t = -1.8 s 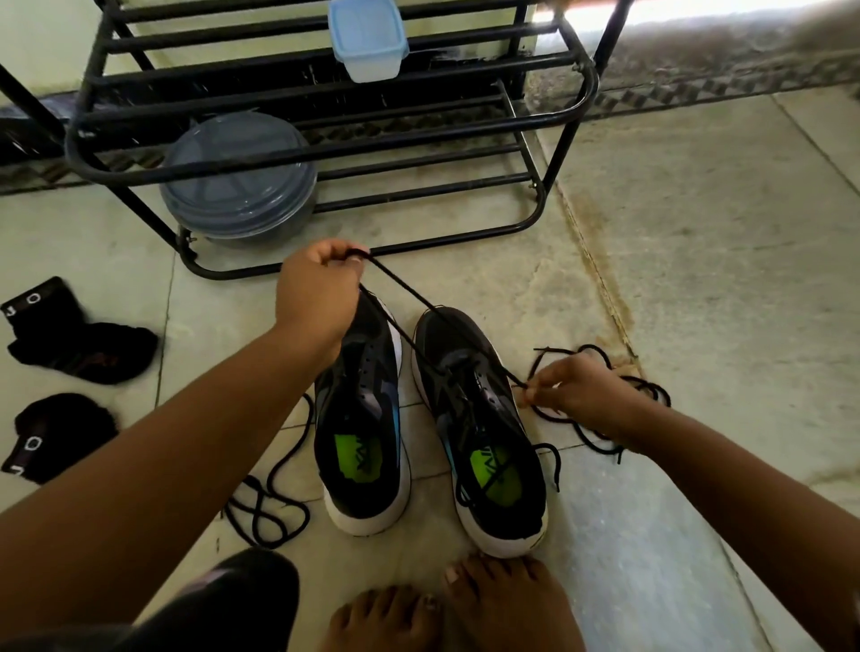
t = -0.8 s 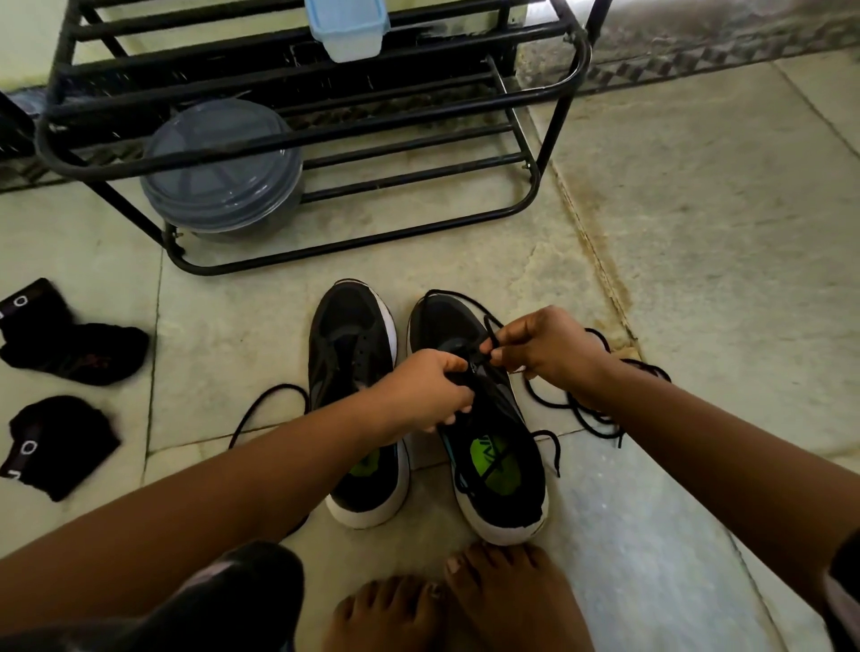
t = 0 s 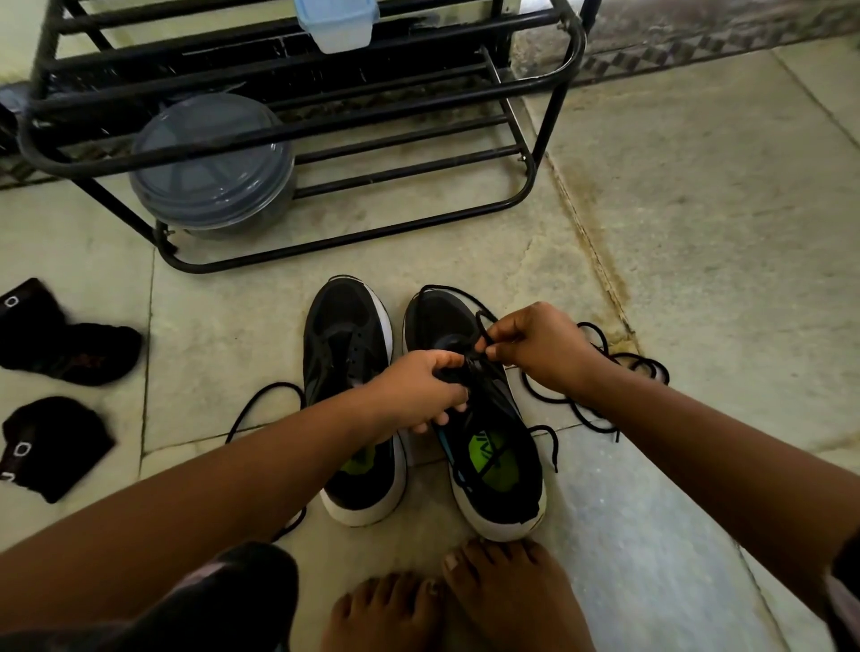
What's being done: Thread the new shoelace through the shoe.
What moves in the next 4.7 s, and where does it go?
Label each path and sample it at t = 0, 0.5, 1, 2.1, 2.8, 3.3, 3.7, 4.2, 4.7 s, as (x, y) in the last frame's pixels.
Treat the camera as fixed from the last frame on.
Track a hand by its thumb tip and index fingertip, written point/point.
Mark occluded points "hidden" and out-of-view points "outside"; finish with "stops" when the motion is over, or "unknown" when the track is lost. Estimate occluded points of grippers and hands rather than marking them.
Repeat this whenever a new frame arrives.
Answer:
black shoelace: (473, 317) (473, 320) (473, 321) (439, 317) (442, 376) (401, 347) (439, 381) (426, 395) (367, 376)
left hand: (469, 389)/(465, 348) (467, 370)/(467, 350) (460, 362)/(470, 356) (364, 281)/(368, 281) (425, 380)/(431, 405) (347, 282)/(354, 296) (434, 363)/(426, 406) (405, 525)/(425, 554) (286, 313)/(315, 315)
right hand: (488, 348)/(475, 345) (493, 352)/(476, 352) (473, 354)/(471, 355) (497, 393)/(478, 369) (495, 388)/(475, 361) (491, 397)/(473, 358) (485, 395)/(467, 346) stops

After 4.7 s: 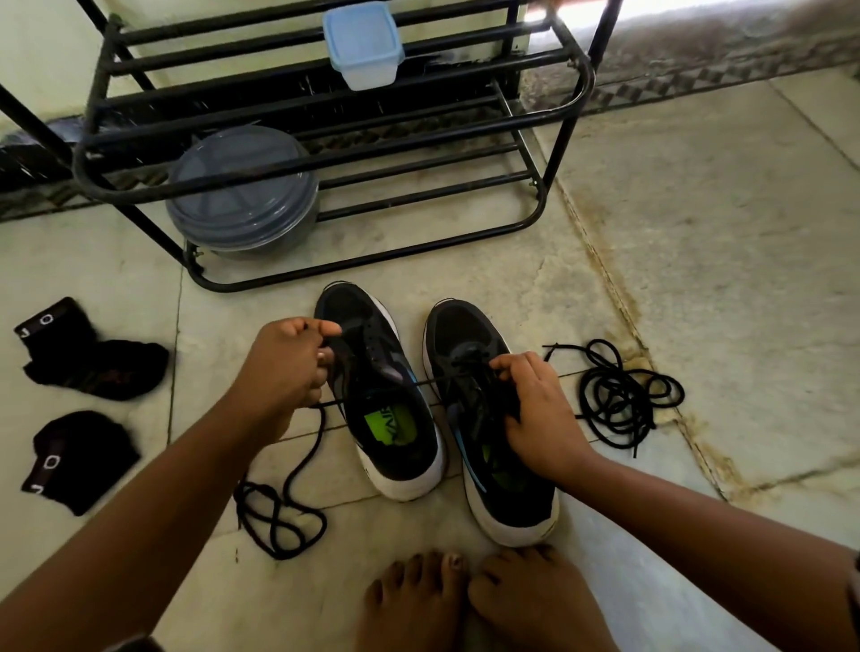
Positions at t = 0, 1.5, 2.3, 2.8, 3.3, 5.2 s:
black shoelace: (390, 390) (484, 397) (467, 384) (474, 382) (473, 383) (509, 285)
left hand: (314, 329)/(341, 331) (480, 390)/(501, 402) (452, 376)/(462, 378) (468, 372)/(469, 376) (467, 382)/(474, 380) (477, 410)/(441, 339)
right hand: (501, 411)/(487, 362) (487, 400)/(489, 369) (489, 405)/(484, 382) (488, 403)/(483, 388) (482, 384)/(470, 372) (480, 608)/(489, 593)

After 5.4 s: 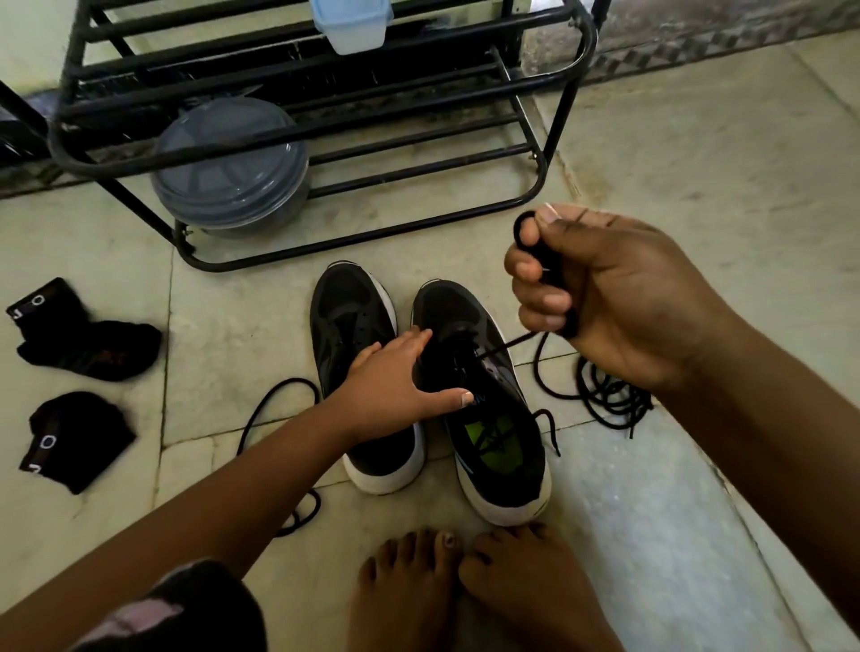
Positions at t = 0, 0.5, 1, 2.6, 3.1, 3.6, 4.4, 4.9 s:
black shoelace: (540, 309) (422, 285) (422, 393) (471, 328) (467, 342) (517, 343) (500, 336) (486, 340)
left hand: (468, 389)/(433, 317) (384, 286)/(401, 335) (375, 383)/(365, 431) (408, 267)/(429, 292) (385, 289)/(403, 297) (452, 361)/(469, 328) (464, 398)/(477, 343) (471, 381)/(470, 342)
right hand: (479, 576)/(486, 561) (487, 598)/(489, 563) (487, 422)/(489, 437) (510, 556)/(508, 551) (552, 414)/(556, 425) (516, 349)/(514, 346) (500, 349)/(498, 356) (488, 341)/(486, 352)

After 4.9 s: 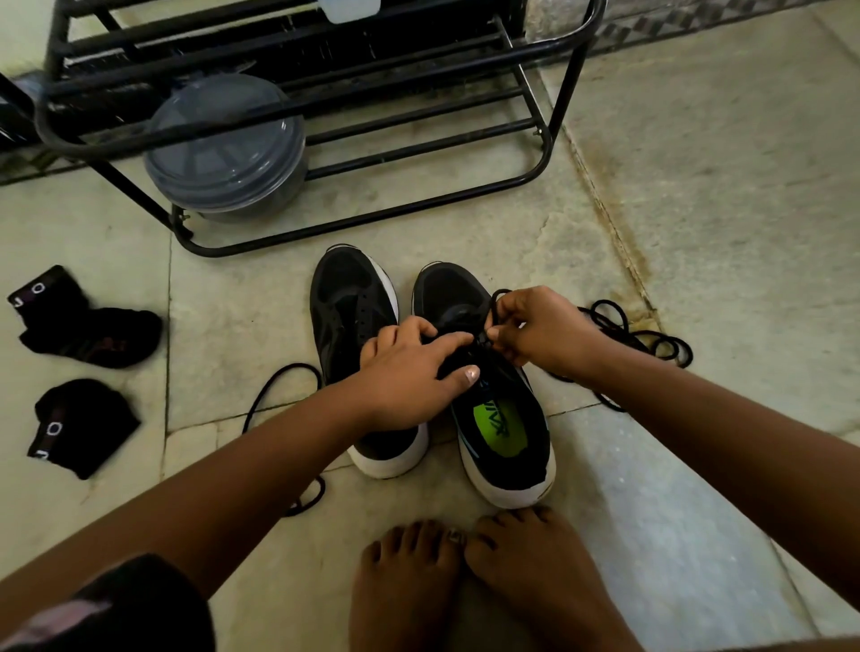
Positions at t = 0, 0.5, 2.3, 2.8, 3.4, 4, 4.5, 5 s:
black shoelace: (489, 323) (486, 334) (438, 340) (424, 348) (416, 367) (455, 372) (456, 368) (456, 364)
left hand: (474, 365)/(474, 325) (460, 336)/(473, 330) (396, 297)/(418, 315) (439, 580)/(441, 593) (353, 304)/(365, 317) (360, 309)/(376, 322) unknown
right hand: (492, 324)/(489, 335) (480, 381)/(480, 346) (515, 376)/(491, 340) (511, 379)/(487, 339) (448, 399)/(447, 371) (516, 489)/(590, 453) unknown

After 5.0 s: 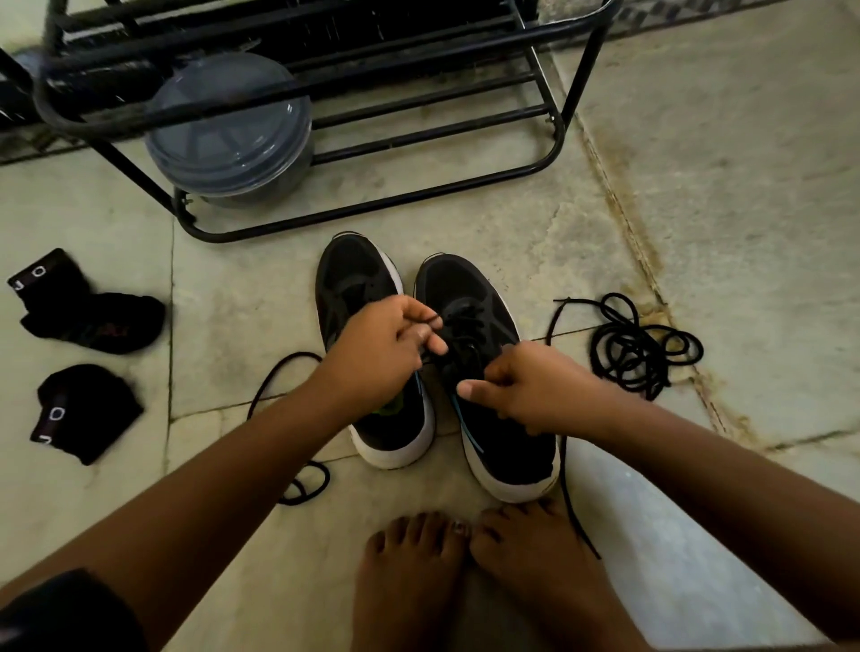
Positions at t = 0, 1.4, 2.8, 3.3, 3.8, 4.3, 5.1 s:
black shoelace: (464, 356) (472, 358) (490, 336) (512, 358) (507, 416) (508, 353) (471, 362)
left hand: (435, 513)/(446, 511) (449, 354)/(463, 349) (468, 383)/(432, 310) (468, 383)/(436, 310) (469, 382)/(439, 308) (474, 336)/(472, 376) (444, 588)/(439, 592)
right hand: (451, 377)/(493, 409) (487, 361)/(479, 362) (505, 313)/(506, 325) (525, 320)/(537, 329) (527, 455)/(525, 473) (512, 319)/(501, 308) (519, 339)/(529, 355)

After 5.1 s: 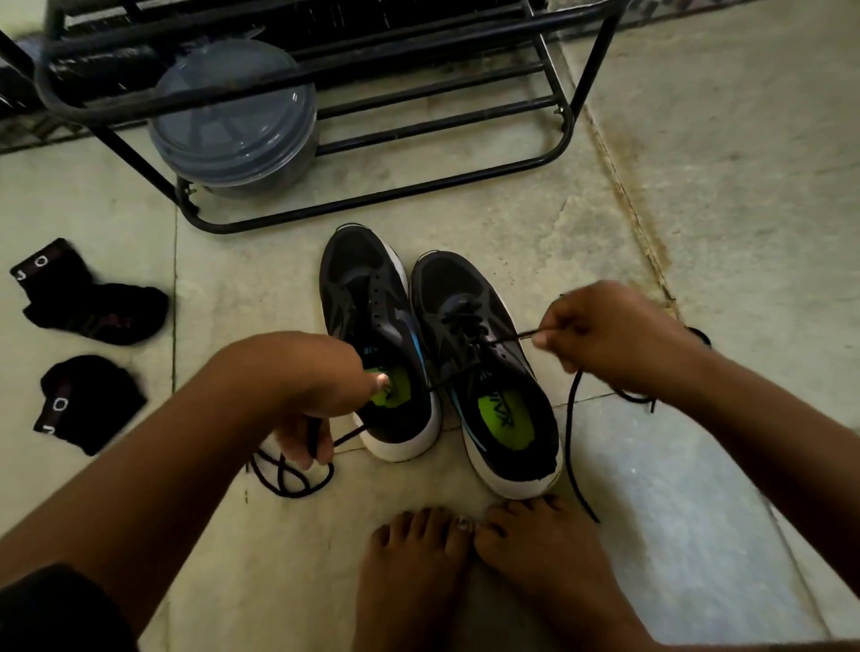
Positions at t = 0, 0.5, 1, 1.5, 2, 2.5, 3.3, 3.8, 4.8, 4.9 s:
black shoelace: (477, 356) (499, 326) (485, 335) (494, 345) (524, 323) (509, 317) (496, 314) stops
left hand: (448, 581)/(443, 585) (446, 552)/(444, 539) (447, 282)/(449, 299) (415, 272)/(427, 286) (460, 308)/(474, 301) (504, 370)/(492, 330) (477, 356)/(490, 342) (474, 356)/(488, 344) (478, 365)/(496, 357) (495, 360)/(501, 360)
right hand: (527, 332)/(537, 349) (508, 306)/(514, 331) (541, 529)/(541, 515) (592, 402)/(576, 423) (528, 323)/(531, 328) (518, 325)/(509, 326) (507, 330)/(500, 331) (505, 329)/(500, 330) (487, 366)/(485, 348) (499, 377)/(490, 352)

